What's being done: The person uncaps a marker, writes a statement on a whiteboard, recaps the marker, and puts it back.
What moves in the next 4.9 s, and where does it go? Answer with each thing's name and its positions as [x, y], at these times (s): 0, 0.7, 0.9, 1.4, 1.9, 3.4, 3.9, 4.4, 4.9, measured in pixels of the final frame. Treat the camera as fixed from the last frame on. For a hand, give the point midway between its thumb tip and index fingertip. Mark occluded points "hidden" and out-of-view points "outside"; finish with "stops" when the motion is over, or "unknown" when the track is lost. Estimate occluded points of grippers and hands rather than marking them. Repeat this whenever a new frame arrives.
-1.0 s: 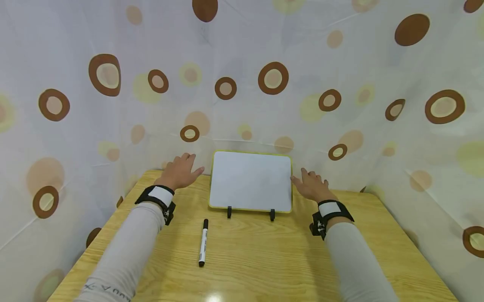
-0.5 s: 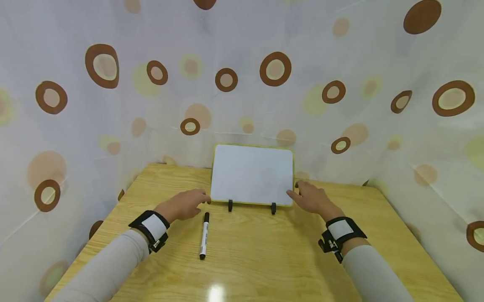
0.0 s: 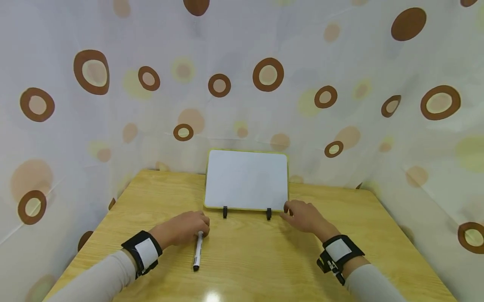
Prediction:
white marker with black end: [198, 252] [223, 232] [233, 227] [243, 222] [243, 220] hidden [294, 198] [291, 201] [290, 202]
black marker cap: [201, 225] [202, 226] [209, 223] [225, 219] [226, 217] hidden [192, 205] [202, 221] [207, 223]
left hand: [209, 234] [218, 230] [225, 226] [241, 222] [239, 220] unknown
right hand: [287, 211] [269, 219] [256, 218] [246, 224] [248, 223] unknown

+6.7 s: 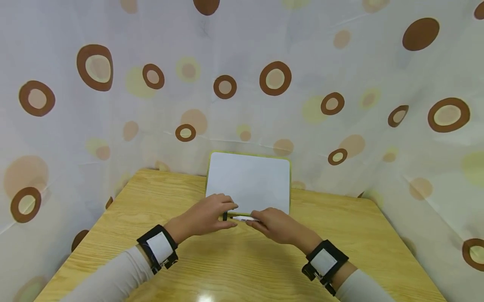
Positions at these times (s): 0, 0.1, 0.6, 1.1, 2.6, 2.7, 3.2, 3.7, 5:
white marker with black end: [247, 218] [245, 220] [243, 223] [244, 223] [257, 205] [257, 205] [257, 207] [263, 199] [278, 190]
black marker cap: [225, 216] [225, 218] hidden hidden hidden hidden hidden [205, 231] [205, 231]
left hand: [242, 215] [244, 218] [245, 225] [244, 225] [251, 210] [251, 210] [250, 210] [254, 201] [218, 154]
right hand: [257, 223] [254, 224] [248, 226] [247, 226] [247, 208] [246, 208] [246, 207] [254, 199] [268, 190]

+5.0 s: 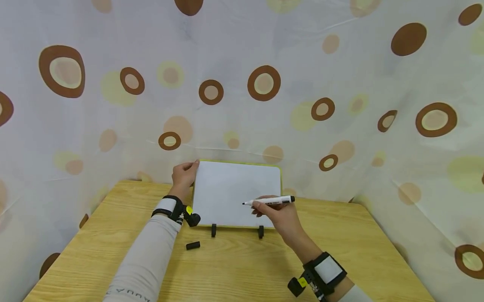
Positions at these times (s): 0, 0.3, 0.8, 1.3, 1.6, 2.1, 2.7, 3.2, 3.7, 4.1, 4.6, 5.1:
white marker with black end: [270, 200] [265, 198] [239, 174] [219, 176] [215, 174] [214, 172] [213, 172] [212, 173] [211, 185] [209, 194] [214, 185] [211, 181]
right hand: [259, 200] [255, 197] [231, 176] [213, 176] [209, 174] [208, 171] [207, 172] [207, 173] [205, 185] [204, 194] [207, 186] [206, 181]

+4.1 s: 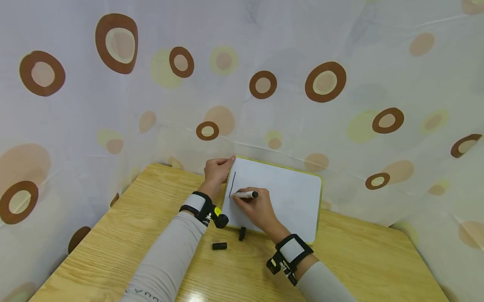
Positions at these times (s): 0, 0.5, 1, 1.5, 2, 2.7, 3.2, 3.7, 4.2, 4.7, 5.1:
white marker with black end: [244, 195] [251, 186] [248, 182] [247, 181] [254, 182] [259, 183] [261, 177] [260, 174] [260, 175] [258, 184] [256, 191]
right hand: [238, 195] [243, 186] [242, 181] [242, 181] [248, 181] [252, 181] [254, 176] [254, 173] [253, 174] [251, 185] [250, 193]

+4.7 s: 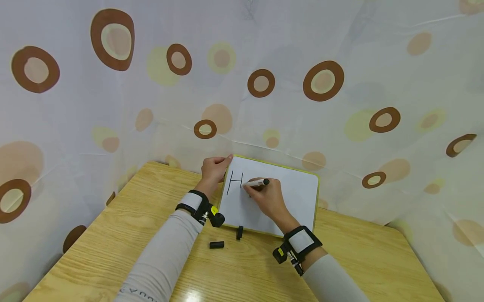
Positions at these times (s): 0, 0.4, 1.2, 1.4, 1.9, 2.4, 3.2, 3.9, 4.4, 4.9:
white marker with black end: [256, 183] [254, 190] [261, 182] [260, 182] [259, 183] [260, 183] [262, 183] [266, 183] [264, 180] [259, 181]
right hand: [249, 184] [247, 191] [253, 183] [253, 183] [253, 184] [253, 184] [257, 184] [260, 184] [259, 180] [254, 181]

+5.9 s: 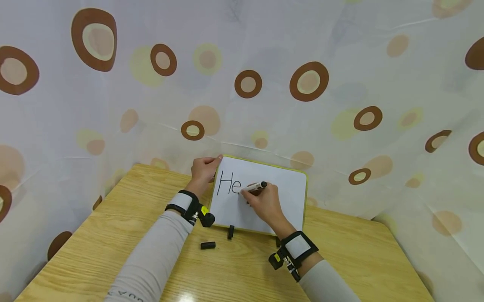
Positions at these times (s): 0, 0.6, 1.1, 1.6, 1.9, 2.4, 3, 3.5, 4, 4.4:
white marker with black end: [253, 187] [256, 187] [263, 177] [263, 173] [263, 173] [261, 172] [258, 185] [262, 187] [265, 180] [265, 174]
right hand: [247, 190] [251, 189] [257, 177] [257, 174] [257, 173] [255, 173] [251, 188] [256, 190] [258, 182] [258, 174]

